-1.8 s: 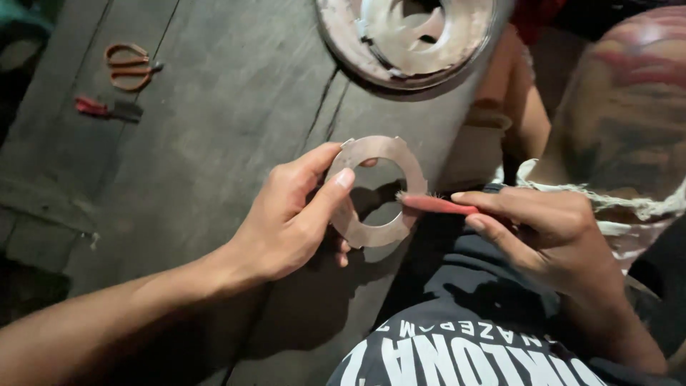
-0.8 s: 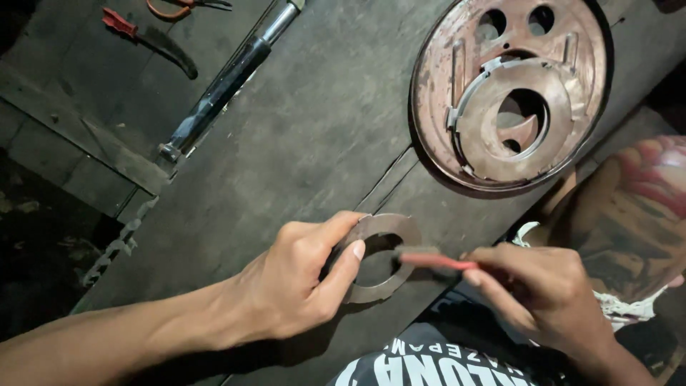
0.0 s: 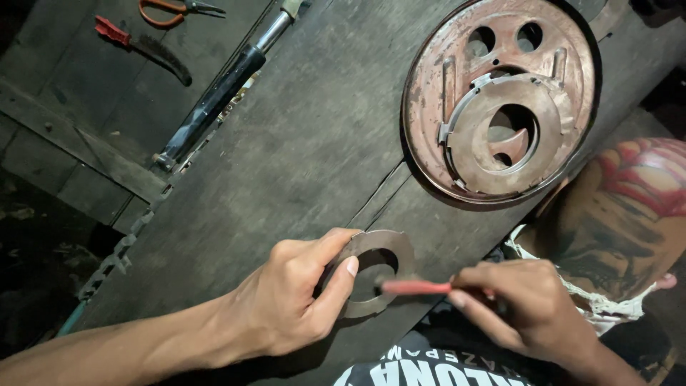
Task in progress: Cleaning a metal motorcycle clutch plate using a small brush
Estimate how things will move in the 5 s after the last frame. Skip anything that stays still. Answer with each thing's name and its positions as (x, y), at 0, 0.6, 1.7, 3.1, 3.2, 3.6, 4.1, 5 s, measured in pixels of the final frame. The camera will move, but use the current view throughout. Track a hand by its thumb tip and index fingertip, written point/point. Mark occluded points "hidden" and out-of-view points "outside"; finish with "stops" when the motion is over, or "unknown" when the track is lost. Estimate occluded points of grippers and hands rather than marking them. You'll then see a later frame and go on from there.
tabbed metal clutch plate ring: (371, 273) (370, 274) (416, 355) (414, 341) (419, 334) (432, 345) (434, 345) (472, 374)
small red-handled brush: (439, 287) (449, 273) (493, 351) outside outside (494, 374) (474, 366) outside
left hand: (349, 260)/(368, 245) (351, 261)/(372, 246) (399, 349)/(408, 328) (395, 329)/(406, 316) (396, 325)/(406, 308) (405, 363)/(422, 307) (400, 374)/(436, 294) (457, 324)/(509, 322)
right hand: (451, 298)/(454, 285) (461, 285)/(463, 270) (501, 370)/(508, 361) outside outside outside/(516, 377) outside/(484, 374) outside

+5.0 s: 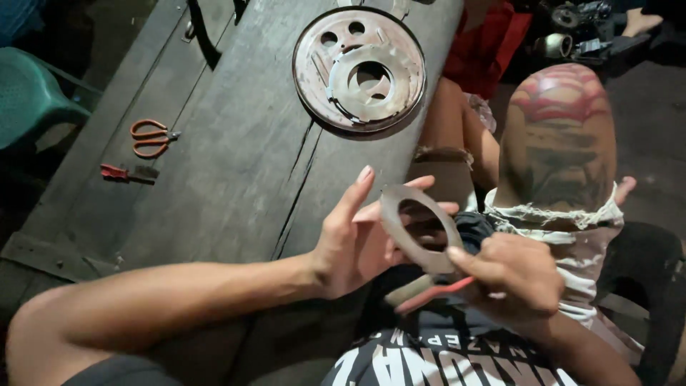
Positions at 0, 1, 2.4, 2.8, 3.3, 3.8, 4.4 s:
tabbed metal clutch plate ring: (420, 227) (429, 227) (434, 238) (436, 240) (433, 213) (439, 218) (436, 221)
small red-handled brush: (450, 287) (457, 253) (461, 217) (462, 200) (497, 257) (517, 211) (517, 268)
left hand: (370, 169)/(435, 184) (428, 269)/(434, 212) (426, 263)/(427, 250) (429, 266)/(431, 252) (424, 243)/(421, 185) (422, 242)/(424, 174) (419, 233)/(421, 185)
right hand: (441, 285)/(452, 253) (444, 271)/(455, 243) (469, 232)/(470, 218) (468, 216)/(472, 199) (511, 269)/(506, 255) (532, 216)/(526, 211) (482, 257)/(495, 249)

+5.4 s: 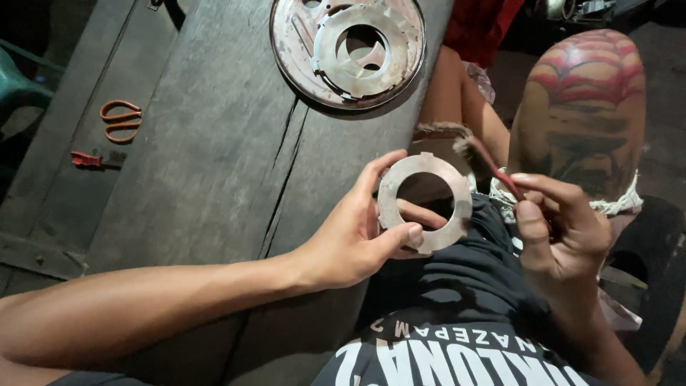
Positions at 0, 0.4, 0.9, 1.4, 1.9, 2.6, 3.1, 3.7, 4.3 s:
tabbed metal clutch plate ring: (424, 203) (429, 205) (437, 199) (426, 189) (412, 225) (416, 238) (415, 236) (408, 228) (406, 228)
small red-handled brush: (508, 184) (490, 181) (520, 189) (528, 242) (517, 233) (499, 218) (511, 238) (519, 243) (468, 217)
left hand: (419, 229)/(410, 160) (425, 237)/(432, 214) (415, 216)/(400, 187) (385, 180)/(399, 177) (383, 182)/(398, 201) (393, 188)/(403, 218) (389, 186)/(401, 214) (382, 182)/(401, 204) (381, 181)/(386, 212)
right hand: (528, 201)/(522, 181) (502, 201)/(499, 182) (532, 204)/(532, 187) (549, 260)/(529, 229) (530, 238)/(529, 225) (505, 229)/(505, 215) (534, 260)/(515, 226) (542, 267)/(527, 236) (481, 231)/(475, 219)

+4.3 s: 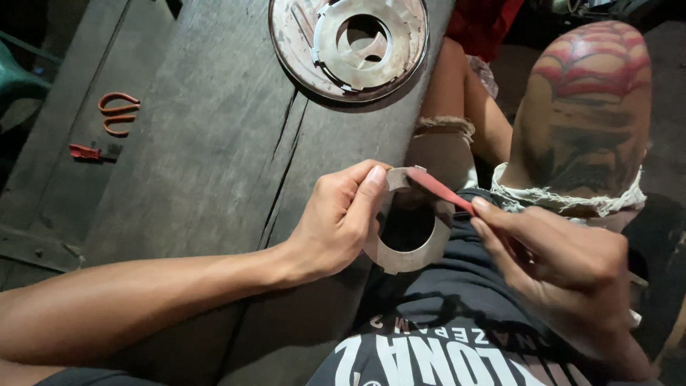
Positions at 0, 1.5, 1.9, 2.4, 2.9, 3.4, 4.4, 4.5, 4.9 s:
tabbed metal clutch plate ring: (406, 219) (404, 202) (408, 211) (405, 205) (400, 195) (404, 206) (403, 200) (406, 206) (409, 214)
small red-handled brush: (469, 208) (501, 224) (472, 189) (482, 208) (476, 261) (481, 205) (495, 234) (499, 216) (472, 194)
left hand: (382, 171)/(386, 202) (370, 159)/(387, 182) (378, 165)/(398, 185) (371, 162)/(389, 186) (364, 155)/(382, 177) (375, 162)/(387, 188) (368, 160)/(390, 176) (373, 164)/(392, 185) (376, 171)/(399, 187)
right hand: (483, 222)/(476, 210) (508, 235)/(509, 223) (478, 201)/(477, 190) (494, 226)/(492, 213) (489, 278)/(481, 256) (492, 221)/(489, 203) (509, 257)/(506, 232) (509, 233)/(508, 219) (481, 212)/(479, 199)

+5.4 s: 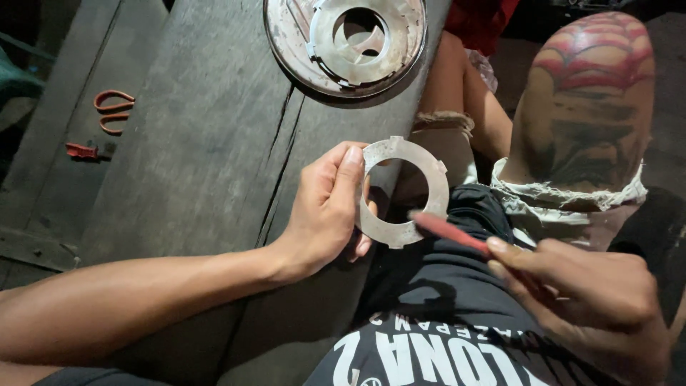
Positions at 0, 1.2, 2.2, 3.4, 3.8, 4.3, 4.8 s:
tabbed metal clutch plate ring: (398, 192) (396, 193) (406, 211) (403, 203) (401, 201) (396, 185) (404, 207)
small red-handled brush: (483, 248) (488, 213) (469, 188) (483, 193) (479, 202) (451, 254) (468, 182)
left hand: (361, 153)/(382, 171) (363, 153)/(382, 173) (376, 166)/(400, 183) (370, 159)/(391, 179) (365, 157)/(385, 181) (355, 149)/(379, 161) (372, 165)/(391, 181)
right hand: (497, 270)/(489, 242) (499, 231)/(496, 218) (477, 206)/(475, 193) (491, 207)/(492, 192) (491, 217)/(489, 205) (464, 277)/(455, 255) (478, 202)/(474, 185)

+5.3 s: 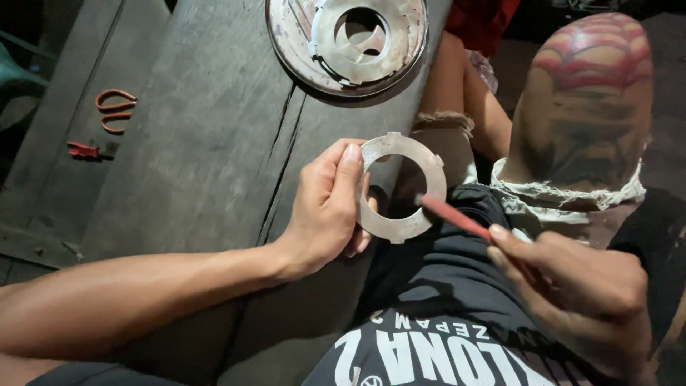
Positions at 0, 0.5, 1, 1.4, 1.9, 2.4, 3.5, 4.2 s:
tabbed metal clutch plate ring: (396, 187) (403, 197) (407, 209) (410, 220) (412, 186) (409, 147) (419, 194) (409, 201)
small red-handled brush: (488, 235) (485, 192) (484, 204) (455, 189) (520, 191) (480, 221) (511, 215) (500, 236)
left hand: (359, 149)/(380, 168) (371, 154)/(389, 178) (376, 164)/(400, 181) (387, 181)/(405, 194) (376, 158)/(393, 163) (406, 195)/(402, 175) (382, 169)/(392, 205) (375, 157)/(374, 203)
right hand: (495, 253)/(491, 231) (494, 211)/(499, 190) (495, 223)/(494, 208) (467, 206)/(463, 192) (540, 202)/(536, 187) (491, 235)/(492, 216) (523, 227)/(520, 204) (518, 256)/(512, 224)

